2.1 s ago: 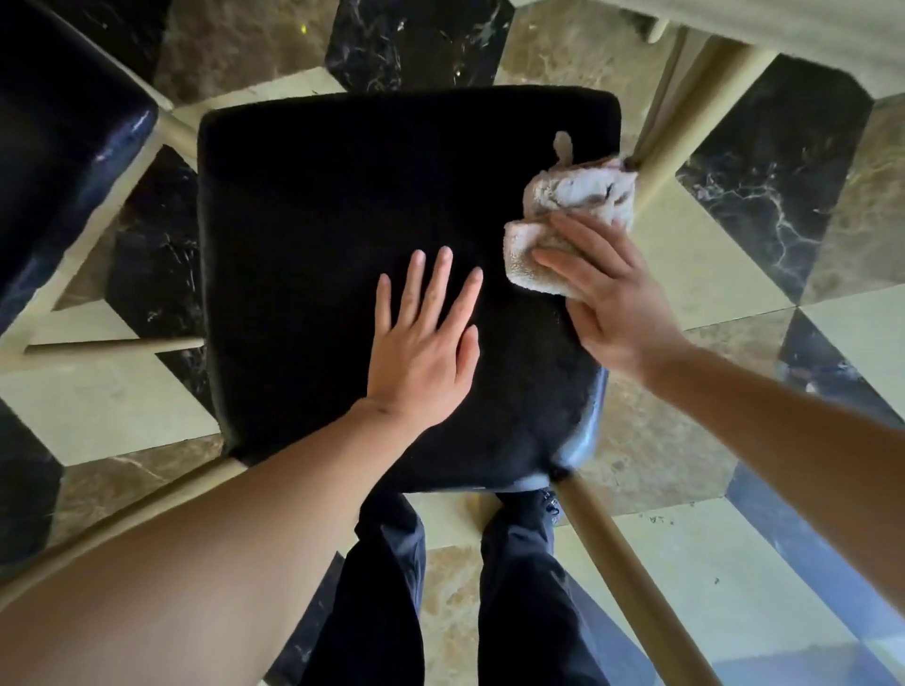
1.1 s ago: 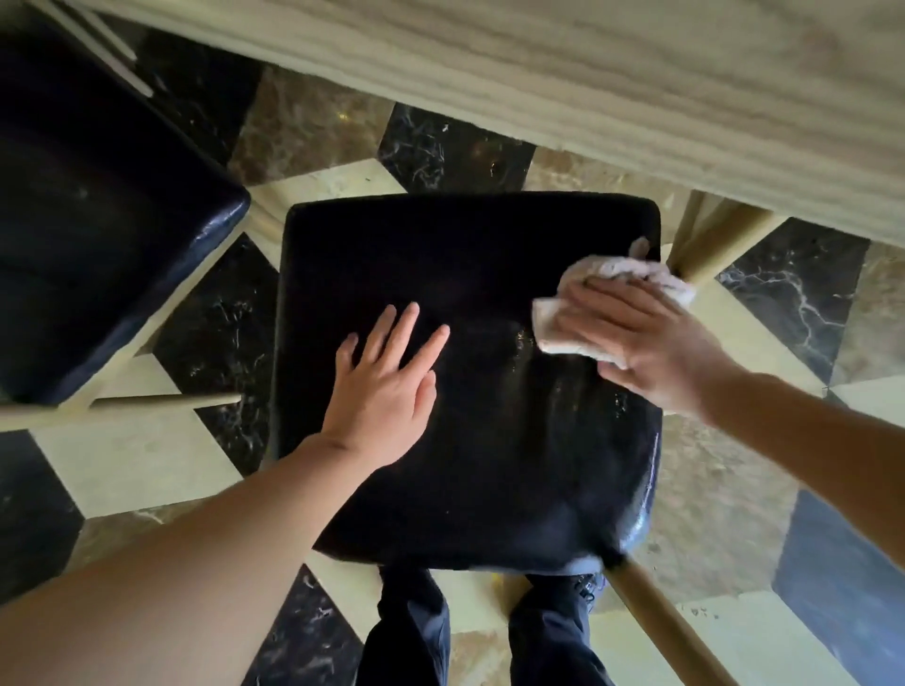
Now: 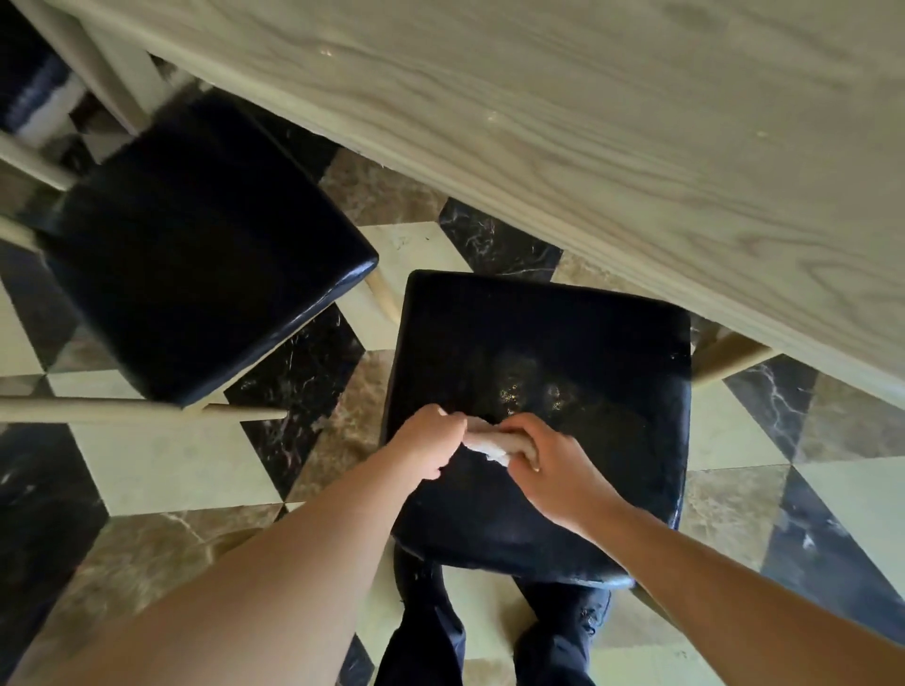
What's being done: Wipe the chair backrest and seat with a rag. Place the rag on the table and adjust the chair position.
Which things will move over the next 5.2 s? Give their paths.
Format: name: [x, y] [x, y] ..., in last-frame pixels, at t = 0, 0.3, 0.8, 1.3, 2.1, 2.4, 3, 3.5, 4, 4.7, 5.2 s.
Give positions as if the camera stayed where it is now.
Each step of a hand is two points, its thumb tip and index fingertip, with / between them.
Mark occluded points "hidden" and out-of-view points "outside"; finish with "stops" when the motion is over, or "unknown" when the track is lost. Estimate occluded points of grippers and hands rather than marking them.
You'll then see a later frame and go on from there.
white rag: [495, 443] [505, 448] [530, 458] [536, 480] [535, 470] [541, 445] [292, 374] [137, 80] outside [363, 14] [363, 14]
left hand: [461, 424]/[456, 423] [513, 410]/[493, 418] [554, 485]/[523, 432] [528, 467]/[509, 462] [519, 472]/[522, 462] [544, 431]/[533, 435] [172, 258]/[221, 283] outside [306, 14]/outside [118, 27]/outside outside
right hand: [510, 453]/[494, 431] [512, 432]/[506, 414] [552, 427]/[540, 423] [587, 455]/[574, 484] [563, 502]/[559, 487] [611, 462]/[565, 418] [287, 314]/[407, 213] outside [419, 51]/outside [281, 74]/[349, 15] outside

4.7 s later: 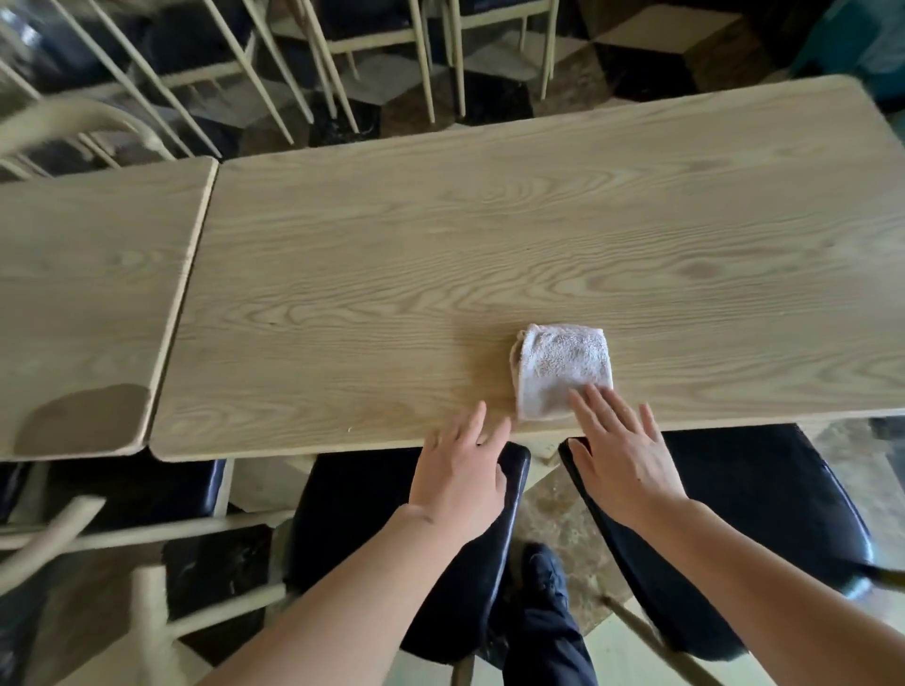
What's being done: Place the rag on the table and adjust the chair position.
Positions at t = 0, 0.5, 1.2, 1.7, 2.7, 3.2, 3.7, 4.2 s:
wooden chair with black seat: [389, 530] [389, 530] [402, 526] [402, 525] [409, 485] [418, 481] [414, 479] [434, 472]
left hand: [491, 463]/[499, 414] [126, 678]/[125, 640] [197, 624]/[178, 611] [198, 592]/[175, 597] [244, 550]/[233, 549] [269, 526]/[254, 528] [265, 513]/[243, 528] [426, 646]/[390, 624]
right hand: [573, 435]/[578, 384] outside outside outside [485, 567]/[503, 562] [501, 527]/[518, 523] [498, 521]/[513, 529] [614, 607]/[600, 600]

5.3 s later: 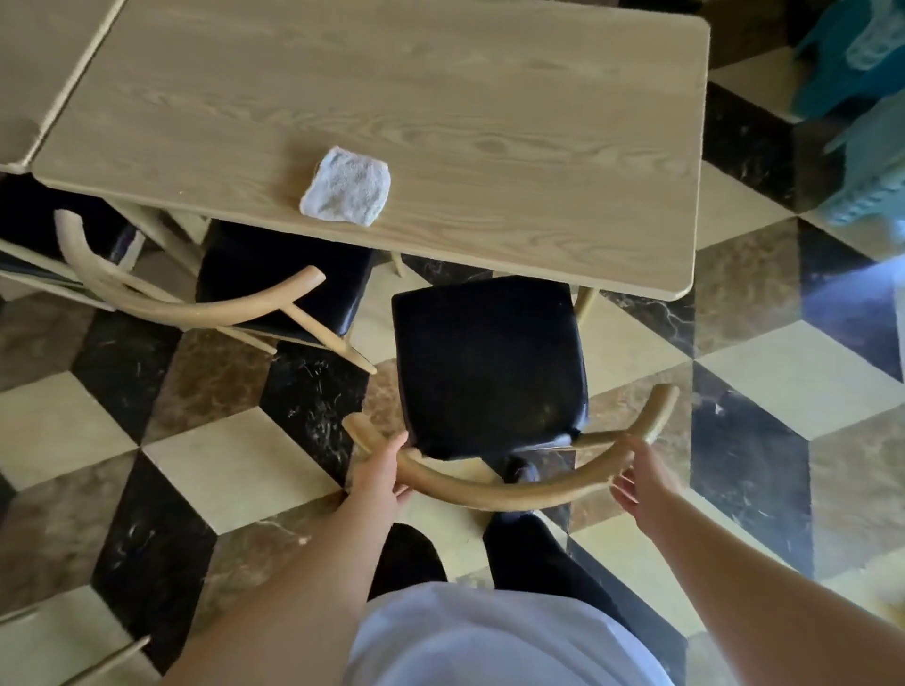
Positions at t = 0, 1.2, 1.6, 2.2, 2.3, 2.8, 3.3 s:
wooden chair with black seat: [489, 368] [485, 354] [485, 339] [486, 340] [486, 341] [481, 341] [476, 325]
left hand: [410, 431]/[393, 453] [373, 378]/[358, 379] [366, 325]/[351, 324] [377, 314]/[358, 314] [376, 320]/[359, 320] [369, 304]/[361, 317] [351, 304]/[348, 316]
right hand: [617, 441]/[614, 455] [587, 404]/[598, 415] [571, 373]/[581, 381] [575, 354]/[585, 359] [573, 358]/[583, 366] [568, 352]/[575, 368] [525, 358]/[535, 359]

